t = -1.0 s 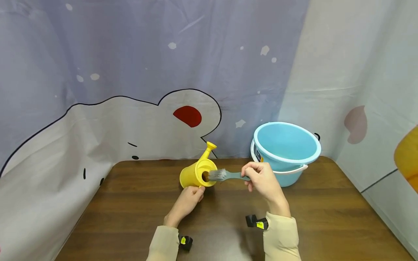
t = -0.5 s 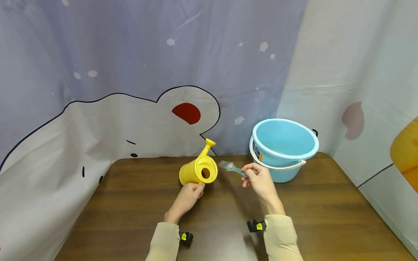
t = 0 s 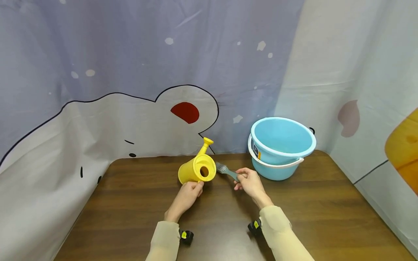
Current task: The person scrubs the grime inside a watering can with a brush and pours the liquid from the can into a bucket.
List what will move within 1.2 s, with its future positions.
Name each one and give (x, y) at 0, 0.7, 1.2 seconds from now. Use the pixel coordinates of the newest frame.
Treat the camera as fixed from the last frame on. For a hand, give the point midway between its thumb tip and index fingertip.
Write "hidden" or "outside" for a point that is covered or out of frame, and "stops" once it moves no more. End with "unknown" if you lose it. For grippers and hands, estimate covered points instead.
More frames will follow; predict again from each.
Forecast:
left hand: (200, 188) (197, 185) (191, 182)

